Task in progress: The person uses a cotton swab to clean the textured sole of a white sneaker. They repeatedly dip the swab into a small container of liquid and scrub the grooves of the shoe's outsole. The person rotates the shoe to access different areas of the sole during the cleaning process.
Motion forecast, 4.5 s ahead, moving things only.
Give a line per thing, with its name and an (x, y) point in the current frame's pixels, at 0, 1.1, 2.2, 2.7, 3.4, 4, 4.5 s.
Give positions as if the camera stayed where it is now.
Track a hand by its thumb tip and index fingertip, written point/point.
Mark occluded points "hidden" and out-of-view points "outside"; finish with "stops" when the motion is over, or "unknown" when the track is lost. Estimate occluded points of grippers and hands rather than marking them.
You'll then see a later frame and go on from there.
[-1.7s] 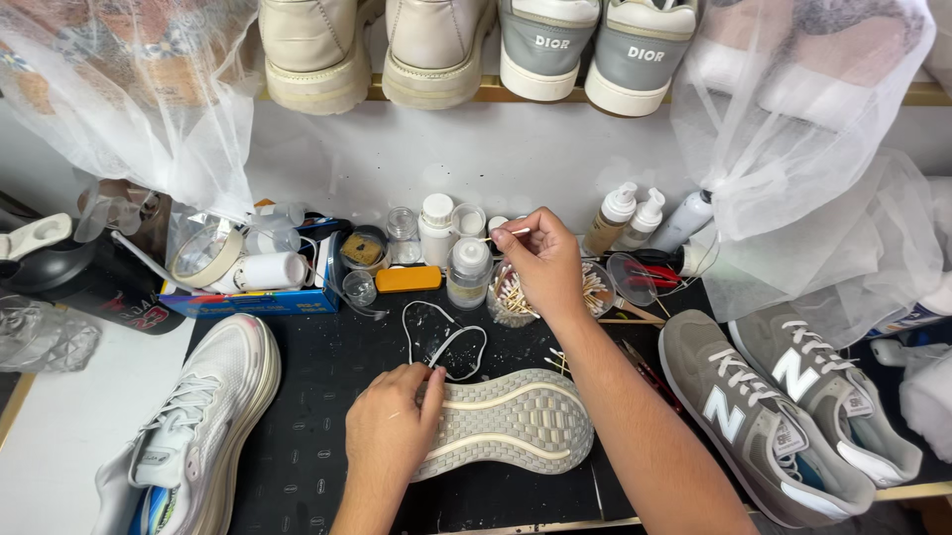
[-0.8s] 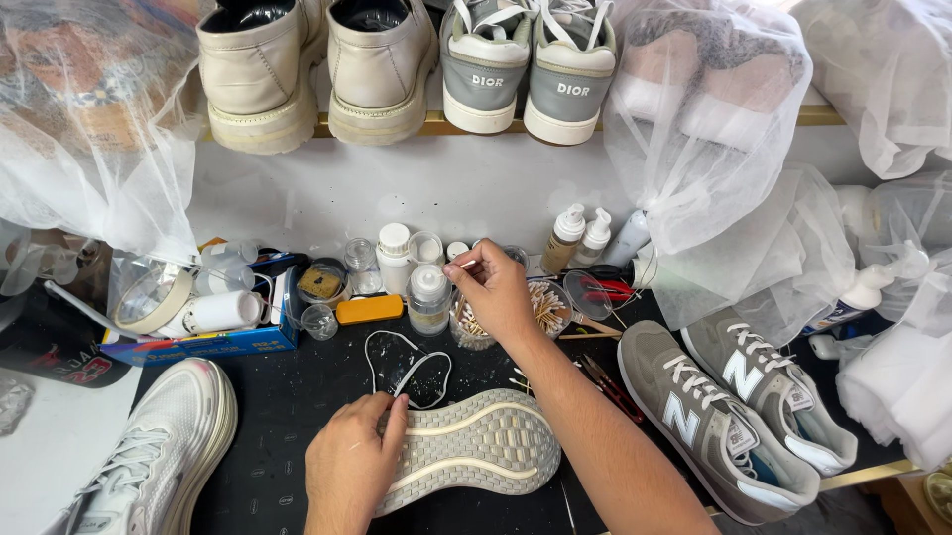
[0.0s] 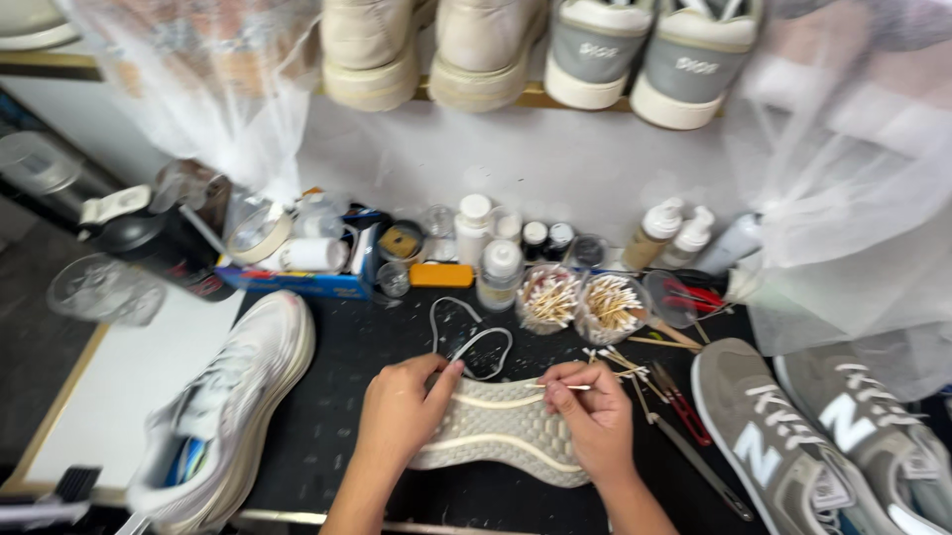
wooden cotton swab: (565, 386) (512, 393) (492, 397) (490, 400) (488, 403) (479, 395) (477, 389)
right hand: (555, 387)/(566, 385) (500, 395)/(518, 401) (479, 401)/(495, 403) (480, 400)/(495, 404) (475, 405)/(495, 410) (466, 401)/(476, 399) (464, 397)/(481, 389)

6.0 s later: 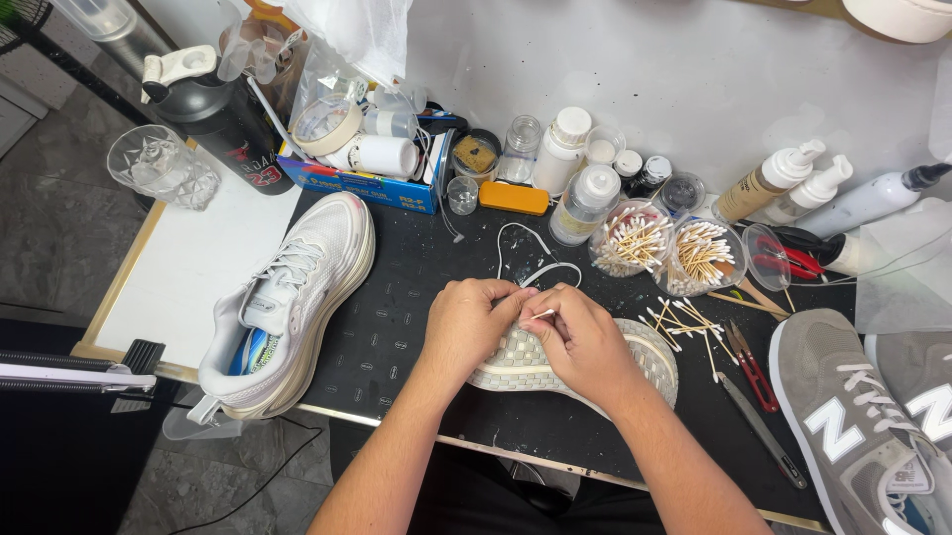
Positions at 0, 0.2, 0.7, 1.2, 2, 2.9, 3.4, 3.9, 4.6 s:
wooden cotton swab: (540, 315) (545, 317) (544, 324) (543, 315) (550, 311) (671, 341) (562, 309) (554, 314) (549, 332)
left hand: (532, 294)/(527, 296) (533, 293)/(527, 296) (532, 289)/(526, 298) (532, 289)/(526, 298) (532, 290)/(524, 296) (525, 355)/(523, 301) (542, 402)/(547, 293) stops
right hand: (529, 324)/(541, 316) (533, 324)/(545, 318) (530, 328)/(546, 324) (530, 325)/(544, 320) (533, 320)/(549, 316) (670, 343)/(678, 338) (556, 320)/(556, 302) (551, 326)/(544, 314) (564, 338)/(544, 328)

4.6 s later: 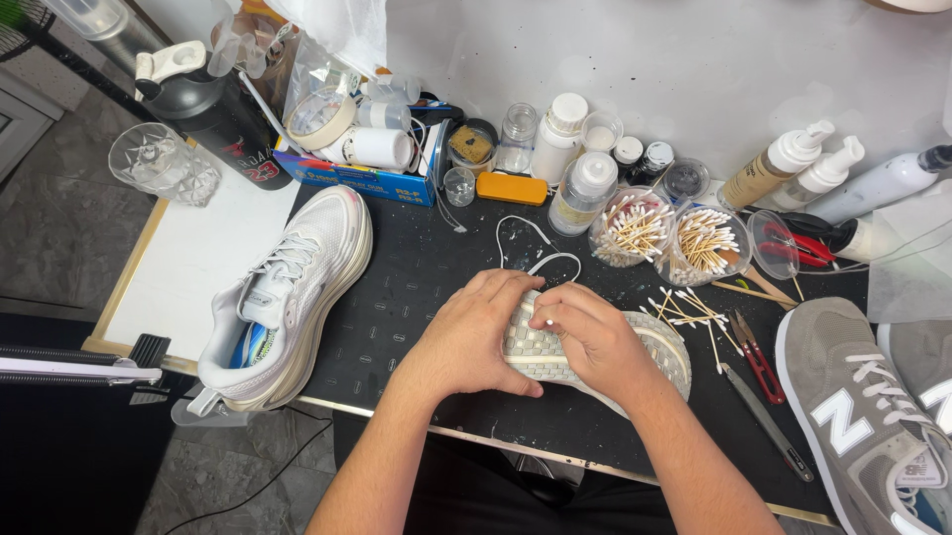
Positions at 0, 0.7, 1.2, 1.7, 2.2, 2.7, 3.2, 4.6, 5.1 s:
wooden cotton swab: (544, 322) (545, 322) (549, 311) (553, 312) (575, 299) (691, 215) (639, 159) (570, 316) (556, 329)
right hand: (561, 329)/(539, 319) (561, 327)/(539, 321) (552, 318)/(543, 313) (543, 317)/(546, 310) (563, 310)/(572, 293) (674, 213)/(683, 212) (627, 157)/(637, 160) (558, 324)/(564, 317) (546, 336)/(545, 327)

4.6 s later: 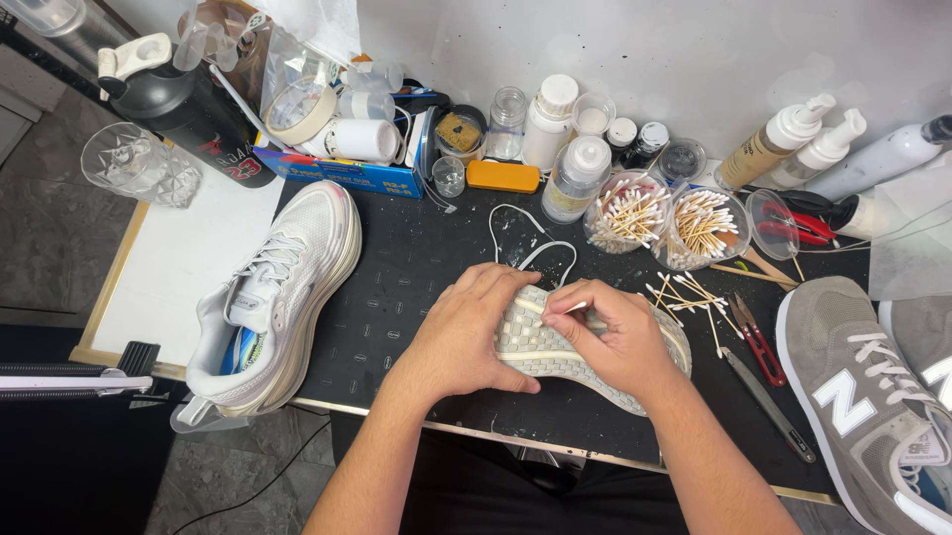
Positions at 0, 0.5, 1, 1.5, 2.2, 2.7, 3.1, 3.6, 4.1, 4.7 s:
wooden cotton swab: (564, 311) (549, 324) (553, 329) (554, 331) (550, 326) (546, 333) (544, 332) hidden hidden hidden
right hand: (552, 319)/(558, 311) (539, 332)/(538, 323) (540, 335)/(542, 326) (544, 338)/(542, 328) (543, 334)/(549, 326) (548, 344)/(549, 331) (546, 340)/(551, 334) (541, 339)/(547, 331) (544, 355)/(542, 339) (554, 348)/(542, 332)

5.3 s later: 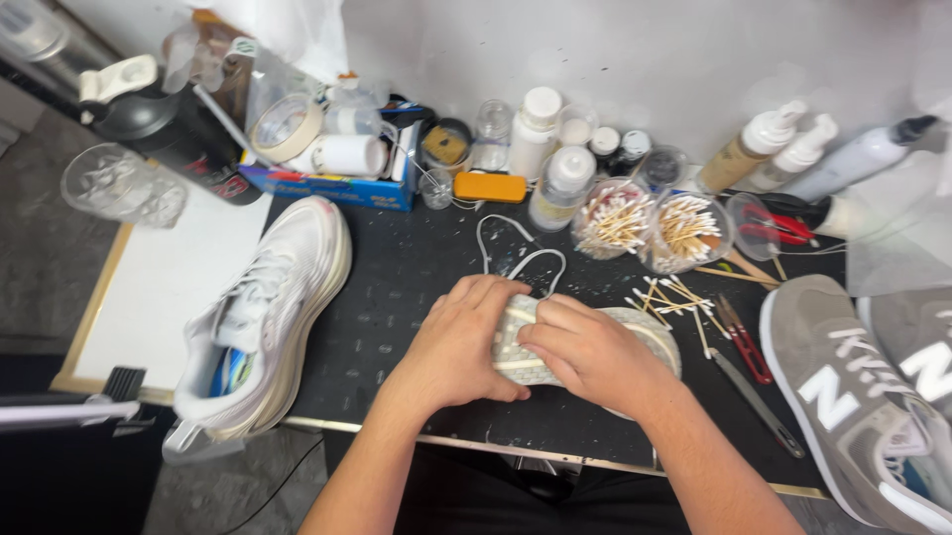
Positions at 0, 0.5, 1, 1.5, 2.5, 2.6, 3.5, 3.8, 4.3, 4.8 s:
wooden cotton swab: hidden hidden hidden (705, 301) (617, 169) (612, 165) (544, 342) (549, 348) stops
right hand: (539, 359)/(525, 343) (618, 271)/(619, 264) (591, 226)/(590, 214) (711, 299)/(714, 291) (611, 172)/(614, 164) (607, 169)/(606, 159) (538, 351)/(552, 346) (532, 354)/(552, 350) (531, 353)/(559, 357) (536, 350)/(560, 355)

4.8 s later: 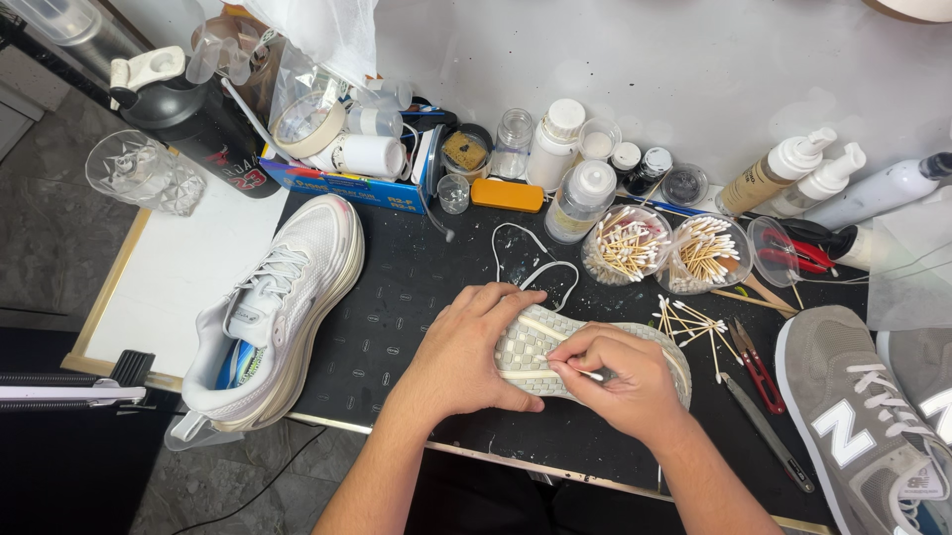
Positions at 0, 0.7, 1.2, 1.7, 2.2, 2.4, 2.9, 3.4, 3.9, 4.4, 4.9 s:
wooden cotton swab: (573, 370) (647, 168) (603, 314) (580, 360) (575, 365) (571, 362) (569, 361) (571, 357) (561, 349) stops
right hand: (555, 367)/(580, 374) (630, 166)/(644, 169) (588, 322)/(603, 316) (571, 365)/(584, 362) (562, 366)/(574, 366) (560, 365)/(575, 367) (555, 364)/(569, 363) (557, 360)/(571, 355) (554, 359)/(559, 347) stops

